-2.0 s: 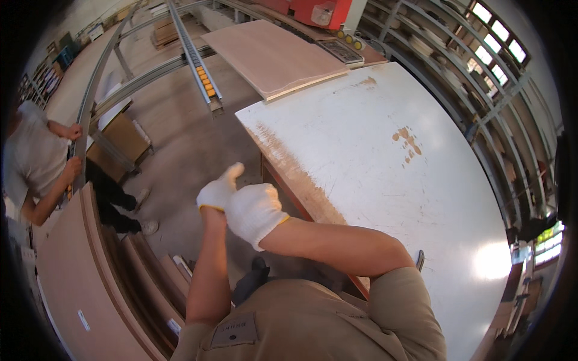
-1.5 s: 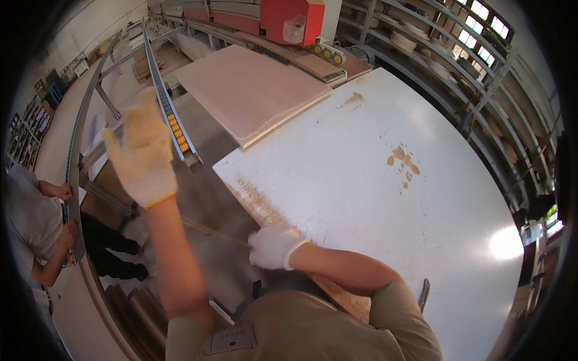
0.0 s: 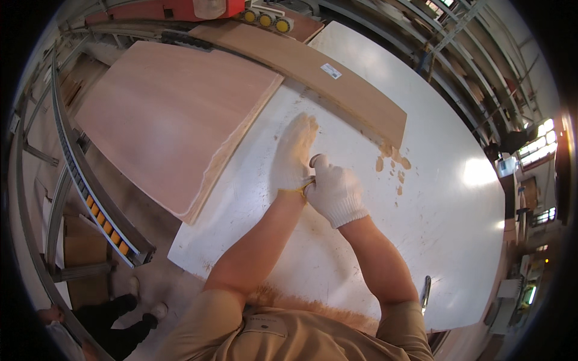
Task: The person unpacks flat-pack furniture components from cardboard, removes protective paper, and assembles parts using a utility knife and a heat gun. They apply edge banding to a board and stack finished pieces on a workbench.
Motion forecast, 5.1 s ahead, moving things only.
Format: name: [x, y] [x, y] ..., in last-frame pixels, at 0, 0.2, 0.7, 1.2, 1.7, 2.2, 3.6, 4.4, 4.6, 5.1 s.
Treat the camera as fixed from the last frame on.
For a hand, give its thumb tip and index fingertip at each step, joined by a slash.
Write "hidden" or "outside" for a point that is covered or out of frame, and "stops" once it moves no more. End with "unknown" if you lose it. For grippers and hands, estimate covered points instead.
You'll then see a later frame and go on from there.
long narrow wooden board with white label: [312, 72] [312, 72] [344, 85] [356, 135] [236, 231] hidden hidden hidden hidden hidden
left hand: [298, 126]/[305, 115] [311, 107]/[319, 92] [342, 110]/[339, 111] [342, 149]/[339, 136] [301, 269]/[296, 248] outside unknown
right hand: [312, 184]/[315, 171] [314, 182]/[319, 165] [331, 185]/[337, 146] [402, 158]/[408, 156] [381, 220]/[378, 225] [163, 311]/[126, 267] unknown

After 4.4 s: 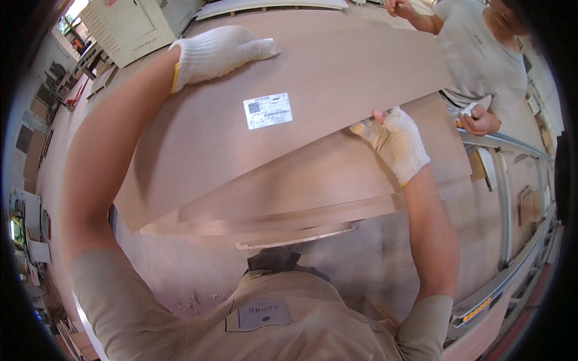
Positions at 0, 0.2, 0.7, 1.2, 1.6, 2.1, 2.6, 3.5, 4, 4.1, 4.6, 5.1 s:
long narrow wooden board with white label: [284, 108] [282, 96] [297, 76] [293, 58] [267, 33] [278, 30] [282, 31] stops
left hand: [274, 51]/[243, 64] [280, 46]/[255, 59] [286, 47]/[256, 57] [269, 64]/[260, 44] [227, 78]/[222, 56] [239, 57]/[230, 47] [175, 113]/[169, 98] [152, 213]/[148, 198] [208, 269]/[206, 266] [245, 280]/[244, 275] [279, 258]/[282, 251] [226, 255]/[224, 254]
right hand: [376, 112]/[380, 107] [371, 101]/[375, 95] [367, 88]/[369, 86] [346, 70]/[345, 69] [322, 39]/[322, 41] [332, 43]/[335, 44] [460, 150]/[467, 146] [459, 171]/[460, 155] [459, 203]/[464, 194] [444, 232]/[449, 224] [359, 305]/[364, 299] [328, 308]/[336, 298]

